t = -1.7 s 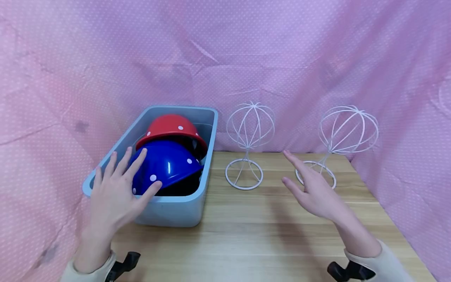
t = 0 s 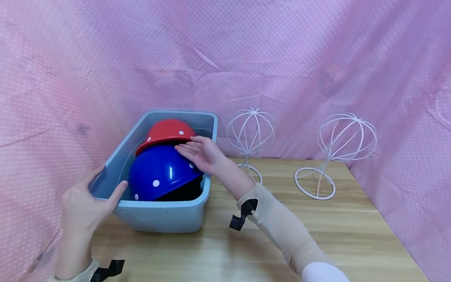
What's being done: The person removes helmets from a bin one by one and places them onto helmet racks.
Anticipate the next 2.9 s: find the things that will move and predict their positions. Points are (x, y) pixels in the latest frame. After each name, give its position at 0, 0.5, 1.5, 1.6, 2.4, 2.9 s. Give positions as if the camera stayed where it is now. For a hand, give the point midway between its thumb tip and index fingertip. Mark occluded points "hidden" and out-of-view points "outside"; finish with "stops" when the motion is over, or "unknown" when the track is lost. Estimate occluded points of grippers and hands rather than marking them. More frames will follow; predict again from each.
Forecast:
red hard hat: (168, 133) (169, 133) (167, 131) (169, 128) (187, 102) (204, 76)
left hand: (107, 175) (97, 177) (93, 182) stops
right hand: (186, 139) (179, 132) (177, 129) (176, 131) (198, 120) (219, 108)

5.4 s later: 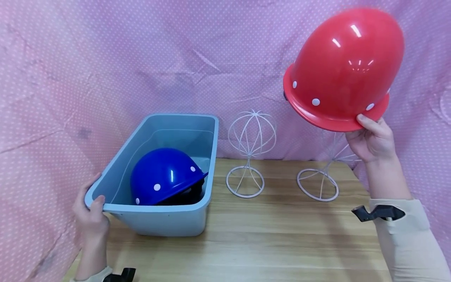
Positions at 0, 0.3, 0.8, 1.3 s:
red hard hat: (345, 70) (354, 74) (370, 84) (372, 95)
right hand: (360, 107) (370, 110) (385, 119) (389, 125)

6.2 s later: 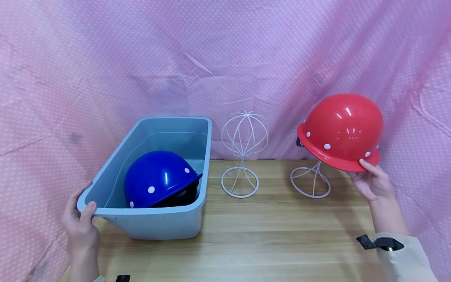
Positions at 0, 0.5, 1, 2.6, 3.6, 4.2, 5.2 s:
blue hard hat: (161, 179) (161, 179) (161, 179) (161, 179) (161, 179) (161, 179) (152, 171)

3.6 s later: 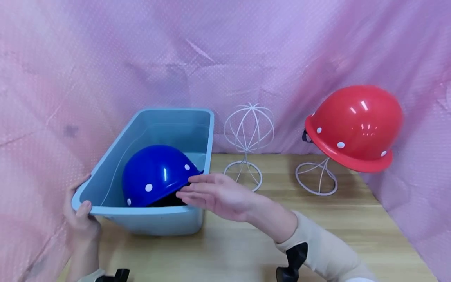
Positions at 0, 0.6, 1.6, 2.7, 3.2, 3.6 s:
blue hard hat: (159, 175) (159, 175) (150, 168) (165, 102) (211, 71) (237, 67)
right hand: (186, 189) (184, 184) (166, 174) (197, 132) (229, 113) (243, 109)

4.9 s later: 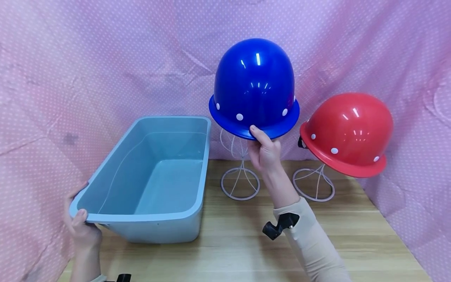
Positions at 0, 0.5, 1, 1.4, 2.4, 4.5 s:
blue hard hat: (254, 89) (253, 96) (251, 100) (251, 105) (248, 118) (256, 128)
right hand: (255, 121) (252, 125) (250, 129) (251, 132) (247, 144) (257, 152)

